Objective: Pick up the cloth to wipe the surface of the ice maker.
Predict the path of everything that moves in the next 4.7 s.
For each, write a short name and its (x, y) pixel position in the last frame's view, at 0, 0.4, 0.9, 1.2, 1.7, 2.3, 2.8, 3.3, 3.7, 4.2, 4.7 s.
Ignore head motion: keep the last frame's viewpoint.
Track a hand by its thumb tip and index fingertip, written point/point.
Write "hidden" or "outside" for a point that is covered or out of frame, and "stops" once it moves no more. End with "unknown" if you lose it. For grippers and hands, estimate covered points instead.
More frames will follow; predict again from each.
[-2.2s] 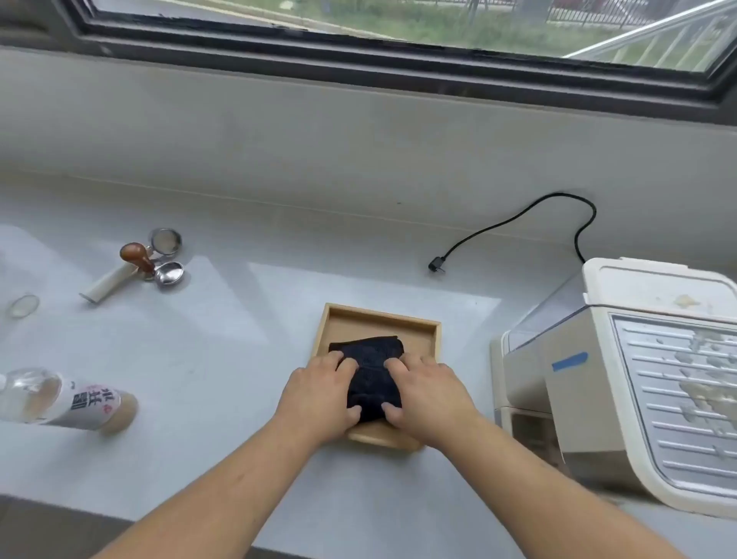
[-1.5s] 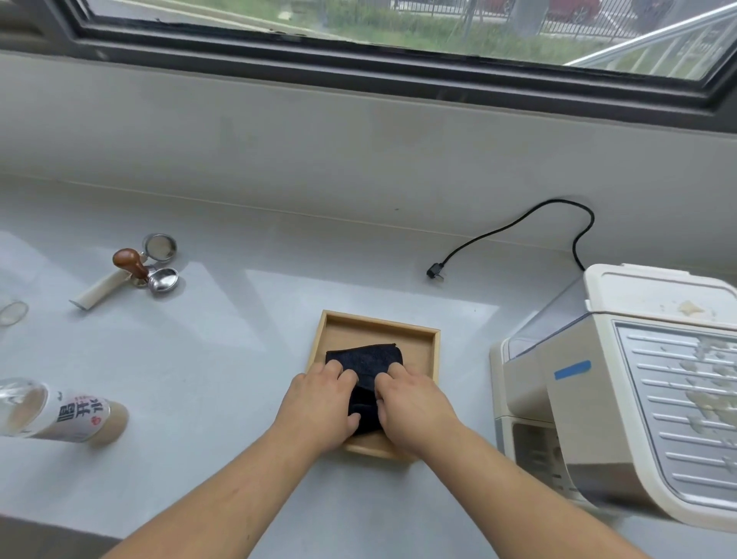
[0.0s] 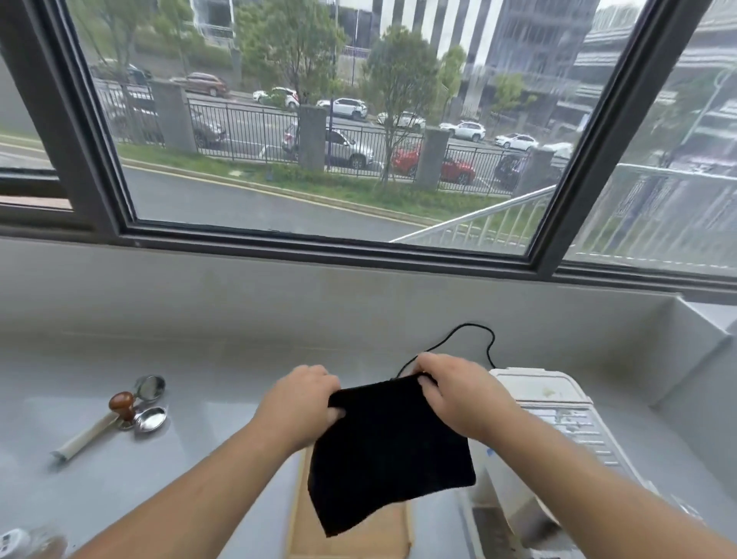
dark navy cloth: (388, 449) (424, 385) (506, 373) (571, 351) (603, 369) (558, 386) (520, 381) (563, 443) (596, 482) (548, 399) (512, 381)
left hand: (346, 405)/(331, 400) (392, 334)/(388, 331) (536, 291)/(536, 283) (606, 299)/(587, 271) (555, 411)/(526, 353) (531, 392)/(517, 376) (512, 399)/(527, 394) (527, 395)/(521, 387) (529, 399)/(517, 384) (529, 400)/(522, 386) (515, 381)/(514, 388)
right hand: (424, 375)/(415, 377) (471, 335)/(457, 328) (516, 326)/(516, 287) (585, 305)/(585, 298) (615, 331)/(610, 325) (570, 382)/(563, 371) (527, 385)/(536, 385) (566, 445)/(579, 446) (603, 479)/(618, 485) (562, 393)/(565, 392) (515, 385)/(528, 389)

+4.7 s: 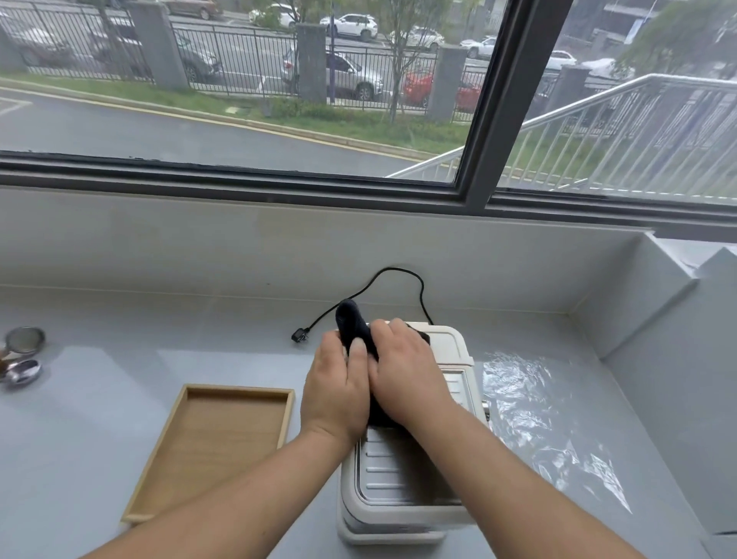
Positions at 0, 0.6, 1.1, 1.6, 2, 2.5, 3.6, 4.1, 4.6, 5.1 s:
dark navy cloth: (359, 340) (401, 445) (470, 422) (432, 340) (352, 320) (351, 344) (342, 426) (340, 414) (344, 427) (331, 462)
left hand: (354, 342)/(357, 349) (377, 346)/(386, 372) (403, 380)/(391, 354) (406, 378)/(394, 352) (376, 369)/(374, 363) (319, 328)/(351, 361) (328, 394)/(334, 412) (337, 345)/(341, 366) (343, 372)/(345, 387) (335, 419)/(335, 424)
right hand: (364, 345)/(376, 350) (393, 457)/(406, 463) (482, 393)/(480, 395) (439, 310)/(448, 316) (363, 315)/(370, 325) (324, 391)/(318, 376) (384, 411)/(383, 382) (385, 418)/(385, 386) (393, 422)/(396, 391) (387, 418)/(388, 384)

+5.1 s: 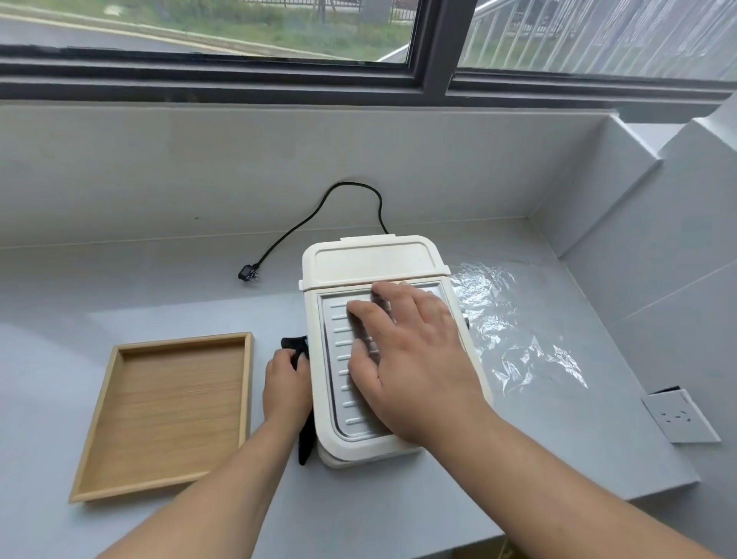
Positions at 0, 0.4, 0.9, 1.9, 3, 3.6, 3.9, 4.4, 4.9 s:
dark navy cloth: (304, 398) (291, 380) (323, 457) (373, 472) (429, 456) (438, 436) (419, 420) (419, 383) (425, 302)
left hand: (301, 355)/(303, 360) (317, 424)/(316, 420) (317, 436)/(308, 445) (374, 476)/(377, 469) (439, 450)/(443, 456) (587, 396)/(581, 362) (461, 318)/(420, 275) stops
right hand: (359, 343)/(356, 306) (363, 345)/(357, 309) (362, 343)/(355, 312) (390, 347)/(377, 314) (460, 470)/(453, 451) (451, 405)/(444, 395) (453, 400)/(437, 386) (435, 358)/(422, 357) (439, 279)/(421, 276)

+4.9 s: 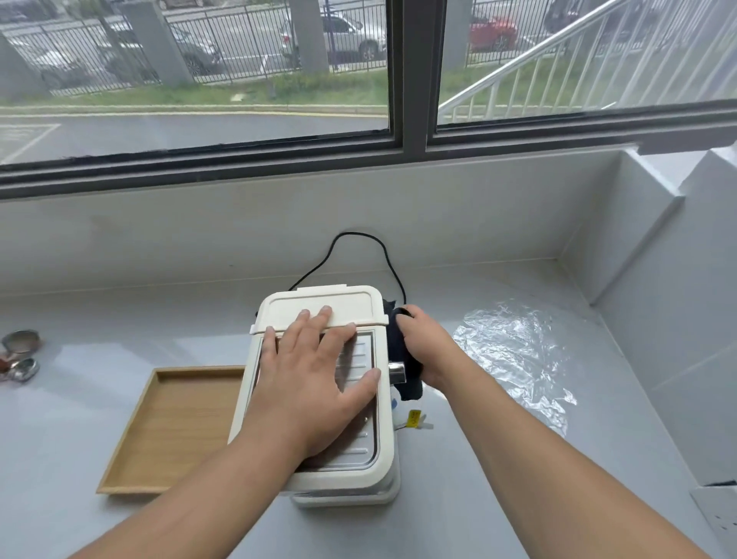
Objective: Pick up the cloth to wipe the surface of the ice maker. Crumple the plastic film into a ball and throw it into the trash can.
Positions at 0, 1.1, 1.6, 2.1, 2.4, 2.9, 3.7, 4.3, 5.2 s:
dark navy cloth: (401, 349) (376, 339) (316, 393) (361, 394) (320, 375) stops
clear plastic film: (515, 363) (515, 363) (515, 363) (515, 363) (515, 363) (515, 363) (515, 363) (523, 362) (547, 399)
left hand: (373, 369)/(353, 325) (277, 353)/(286, 326) (260, 348)/(272, 333) (341, 395)/(351, 331) (402, 393)/(405, 316) (492, 404)/(490, 329) (541, 403)/(530, 353) (522, 411)/(510, 372) (544, 442)/(552, 381)
right hand: (399, 328)/(383, 324) (284, 368)/(276, 357) (260, 399)/(258, 336) (369, 384)/(381, 338) (418, 396)/(448, 333) (511, 407)/(542, 345) (557, 420)/(578, 378) (526, 427)/(539, 389) (595, 448)/(596, 445)

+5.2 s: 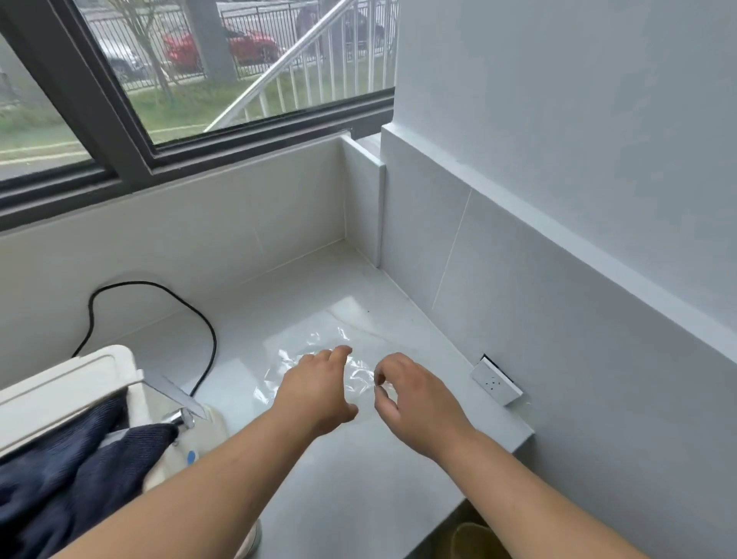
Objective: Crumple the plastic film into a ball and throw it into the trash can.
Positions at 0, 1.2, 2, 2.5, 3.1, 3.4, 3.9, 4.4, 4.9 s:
clear plastic film: (340, 367) outside outside (613, 546) (528, 530) (497, 528) (481, 557) outside outside
left hand: (353, 403)/(346, 347) outside (692, 523)/(636, 477) outside/(534, 485) (481, 492)/(475, 452) stops
right hand: (379, 388)/(379, 385) outside (698, 504)/(607, 468) (560, 509)/(574, 490) (512, 517)/(521, 507) (484, 523)/(494, 516) (475, 548)/(488, 550) outside outside

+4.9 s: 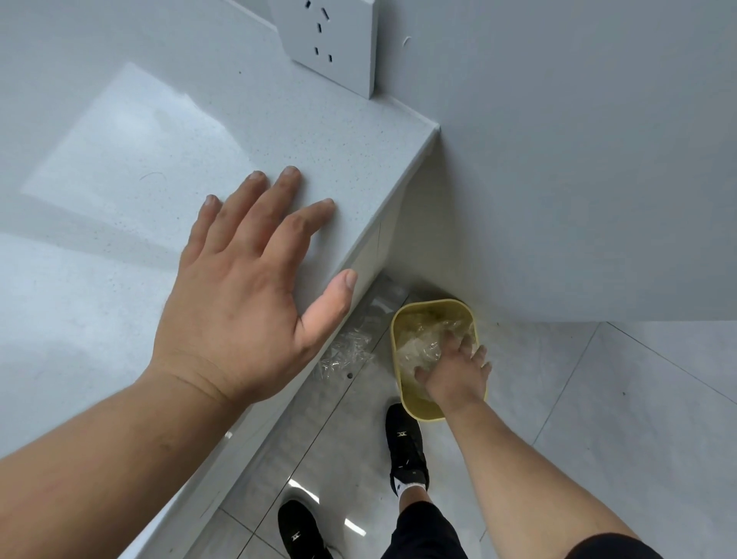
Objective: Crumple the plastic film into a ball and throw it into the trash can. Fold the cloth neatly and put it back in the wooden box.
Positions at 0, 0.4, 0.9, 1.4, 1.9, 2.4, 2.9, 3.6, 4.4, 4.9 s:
clear plastic film: (431, 346) (452, 354) (455, 355) (442, 383) (442, 383) hidden hidden hidden hidden hidden
left hand: (346, 271)/(318, 209) (345, 272)/(317, 210) (344, 272)/(316, 211) (355, 295)/(319, 207) unknown
right hand: (415, 367)/(452, 332) (414, 381)/(426, 359) (402, 363)/(424, 333) (427, 365)/(466, 306) (420, 371)/(500, 149) unknown

